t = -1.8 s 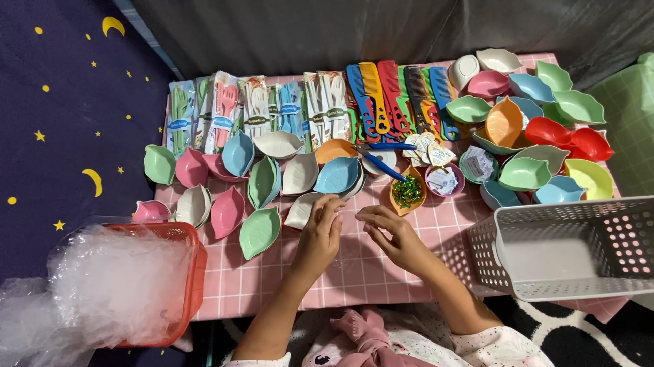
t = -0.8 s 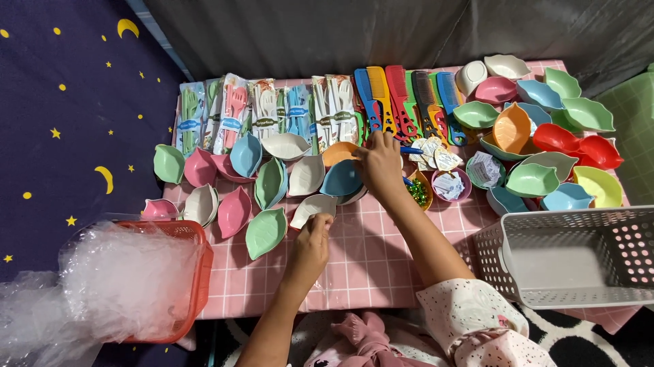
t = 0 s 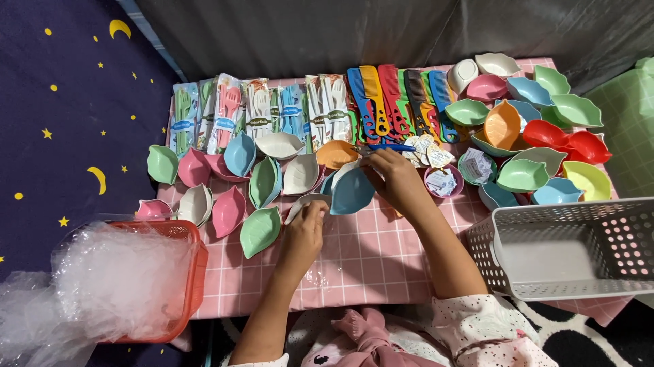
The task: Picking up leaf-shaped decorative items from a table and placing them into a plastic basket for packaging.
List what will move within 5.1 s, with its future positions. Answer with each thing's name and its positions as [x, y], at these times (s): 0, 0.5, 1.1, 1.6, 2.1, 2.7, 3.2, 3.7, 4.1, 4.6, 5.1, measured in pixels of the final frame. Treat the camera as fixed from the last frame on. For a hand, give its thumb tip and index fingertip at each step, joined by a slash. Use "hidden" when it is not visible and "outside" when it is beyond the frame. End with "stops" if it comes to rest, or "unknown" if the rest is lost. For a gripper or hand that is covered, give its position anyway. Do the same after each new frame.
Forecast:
blue leaf-shaped dish: [352, 191] [353, 211] [363, 221] [362, 215] [363, 216] [363, 214] [351, 213] [352, 223] [347, 237] [350, 207] [352, 206]
clear plastic bag: [323, 270] [334, 267] [351, 267] [345, 266] [344, 268] [346, 268] [341, 265] [343, 264] [344, 251] [344, 209] [347, 204]
heart-shaped paper tag: hidden hidden hidden hidden [430, 153] [403, 170] [351, 214] [352, 228] [349, 238] [350, 210] [352, 210]
left hand: [321, 213]/[326, 212] [339, 226]/[329, 193] [347, 226]/[353, 221] [347, 222]/[354, 216] [348, 220]/[356, 214] [348, 217]/[355, 211] [340, 219]/[344, 209] [339, 218]/[344, 210] [338, 215]/[344, 204] [335, 178]/[350, 167] [347, 186]/[350, 167]
right hand: [365, 169]/[362, 167] [359, 187]/[356, 187] [370, 198]/[367, 195] [423, 165]/[438, 145] [419, 161]/[436, 142] [406, 171]/[409, 150] [361, 197]/[354, 193] [362, 199]/[355, 193] [351, 219]/[349, 206] [359, 181]/[355, 180] [354, 172]/[353, 167]

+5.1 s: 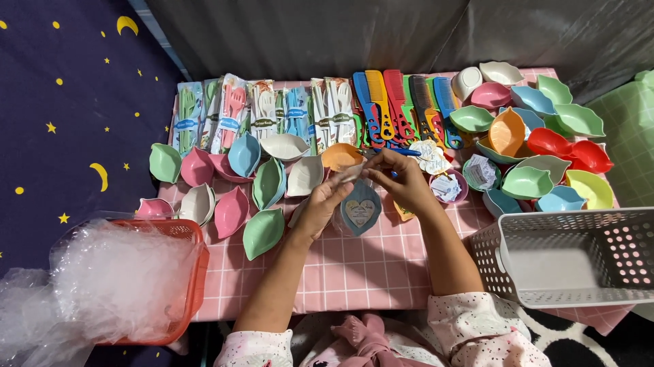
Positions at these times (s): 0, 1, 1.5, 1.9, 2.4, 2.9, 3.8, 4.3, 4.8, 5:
blue leaf-shaped dish: [360, 207] [355, 216] [354, 209] [355, 216] [356, 223] [356, 208] [351, 213] stops
heart-shaped paper tag: [359, 212] [351, 223] [350, 213] [350, 221] [352, 229] [355, 213] [349, 219] [346, 223] stops
left hand: [355, 187]/[358, 169] [358, 190]/[367, 187] [347, 183]/[354, 185] [350, 188]/[350, 183] [354, 194]/[348, 195] [345, 188]/[347, 185] [343, 182]/[349, 181] [345, 183]/[351, 185] [344, 187]/[347, 185] [344, 190]/[345, 187]
right hand: [363, 173]/[361, 169] [360, 184]/[353, 181] [359, 175]/[352, 180] [357, 185]/[355, 180] [358, 190]/[354, 189] [357, 186]/[356, 179] [362, 183]/[355, 179] [356, 177]/[348, 178] [353, 181]/[346, 187] [353, 188]/[344, 191]

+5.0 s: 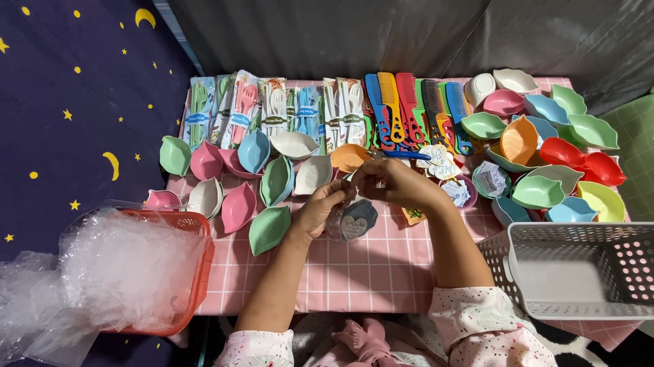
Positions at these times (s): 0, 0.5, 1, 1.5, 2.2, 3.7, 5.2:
blue leaf-shaped dish: [359, 219] [364, 214] [358, 213] [362, 211] [359, 211] [355, 201] [365, 199]
clear plastic bag: [353, 215] [361, 213] [357, 209] [360, 207] [357, 207] [355, 198] [364, 196]
heart-shaped paper tag: [354, 226] [361, 220] [356, 220] [361, 219] [358, 218] [354, 210] [364, 205]
left hand: [352, 191]/[352, 189] [361, 196]/[355, 188] [347, 184]/[346, 185] [348, 186]/[349, 183] [345, 183]/[345, 182] [347, 163]/[349, 167] [352, 167]/[351, 164]
right hand: [361, 190]/[352, 193] [363, 186]/[359, 187] [361, 190]/[358, 187] [360, 181]/[353, 180] [356, 184]/[348, 173] [356, 171]/[352, 169] [354, 162]/[347, 160]

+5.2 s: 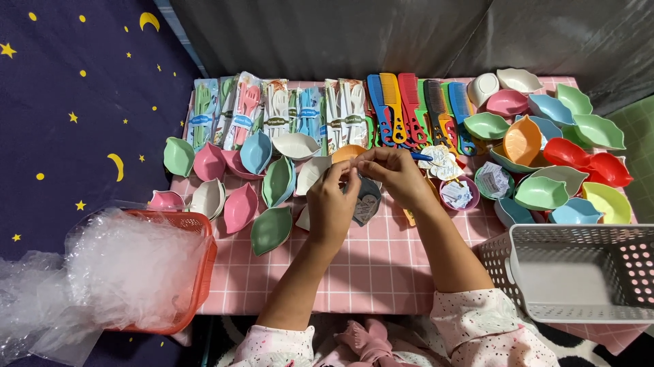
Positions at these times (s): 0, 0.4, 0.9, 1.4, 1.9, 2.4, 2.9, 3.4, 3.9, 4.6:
blue leaf-shaped dish: [366, 201] [364, 201] [359, 201] [354, 205] [343, 229] [356, 225] [356, 216] [363, 215] [357, 214] [363, 219]
clear plastic bag: [365, 198] [363, 198] [358, 198] [352, 201] [345, 223] [352, 220] [355, 212] [361, 210] [357, 209] [362, 215]
heart-shaped paper tag: [365, 207] [363, 208] [357, 209] [353, 213] [342, 244] [354, 237] [358, 225] [362, 224] [357, 223] [361, 228]
left hand: [354, 169]/[352, 166] [349, 167]/[348, 169] [345, 163]/[347, 166] [343, 168]/[343, 163] [356, 185]/[372, 180] [357, 188]/[364, 189] [356, 173]/[364, 191] [349, 171]/[358, 188] [345, 172]/[352, 189] [360, 180]/[365, 198]
right hand: [355, 164]/[348, 162] [355, 167]/[348, 163] [351, 165]/[347, 160] [348, 171]/[348, 163] [360, 183]/[357, 181] [353, 182]/[352, 187] [359, 200]/[365, 177] [350, 196]/[351, 196] [410, 190]/[410, 186] [424, 214]/[424, 210]

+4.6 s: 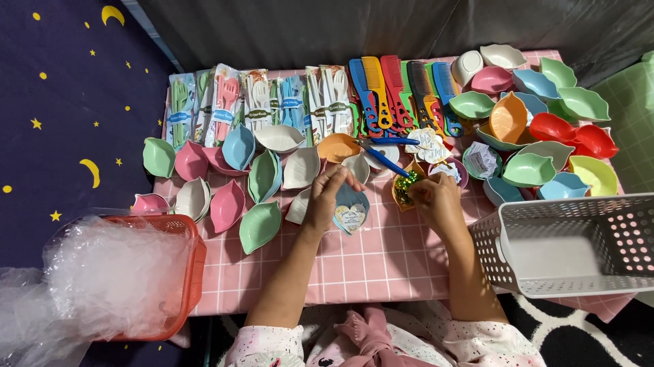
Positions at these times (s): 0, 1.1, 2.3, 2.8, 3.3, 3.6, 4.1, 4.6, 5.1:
blue leaf-shaped dish: [350, 208] [346, 210] [337, 212] [337, 214] [336, 215] [338, 216] [345, 215] [345, 219] [349, 221]
clear plastic bag: [349, 204] [345, 208] [337, 209] [337, 211] [336, 212] [338, 213] [347, 212] [346, 216] [349, 217]
heart-shaped paper tag: [349, 217] [343, 219] [334, 220] [334, 221] [333, 222] [334, 223] [338, 225] [341, 226] [346, 231]
left hand: [345, 168]/[351, 187] [356, 173]/[361, 191] [341, 173]/[346, 192] [345, 175]/[350, 195] [345, 176]/[350, 195] [350, 179]/[356, 198] [361, 189]/[364, 203] [358, 185]/[365, 198] [360, 183]/[372, 194]
right hand: [413, 198]/[413, 194] [415, 199]/[414, 196] [371, 208]/[376, 206] [378, 216]/[376, 213] [363, 213]/[365, 211] [368, 210]/[368, 208] [374, 193]/[370, 194] [370, 203]/[370, 195] [381, 178]/[381, 177]

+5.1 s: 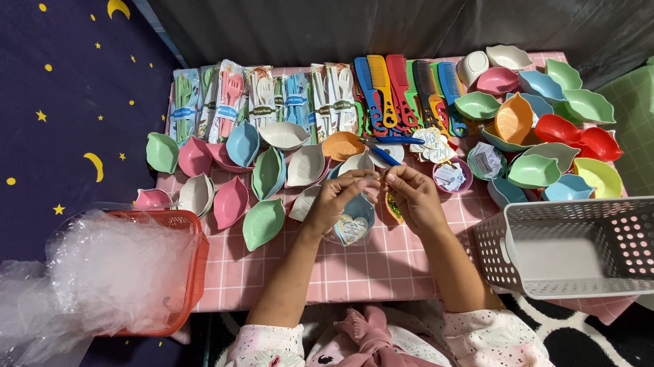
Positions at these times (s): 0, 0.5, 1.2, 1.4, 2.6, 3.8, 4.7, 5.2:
blue leaf-shaped dish: [354, 219] [354, 217] [358, 214] [355, 214] [371, 212] [361, 217] [374, 201] [387, 190]
clear plastic bag: [354, 215] [354, 213] [358, 214] [356, 213] [371, 211] [359, 217] [378, 191] [384, 195]
heart-shaped paper tag: [350, 228] [350, 226] [354, 225] [350, 223] [375, 217] [359, 223] hidden hidden
left hand: [366, 181]/[377, 192] [369, 183]/[380, 193] [370, 182]/[380, 185] [367, 179]/[377, 185] [369, 187]/[372, 180] [371, 188]/[361, 180] [375, 190]/[376, 183] [381, 197]/[383, 187]
right hand: [386, 177]/[386, 176] [386, 176]/[387, 174] [387, 179]/[386, 178] [383, 180]/[381, 181] [373, 192]/[371, 191] [371, 193]/[372, 190] [381, 186]/[384, 185] [384, 192]/[385, 194]

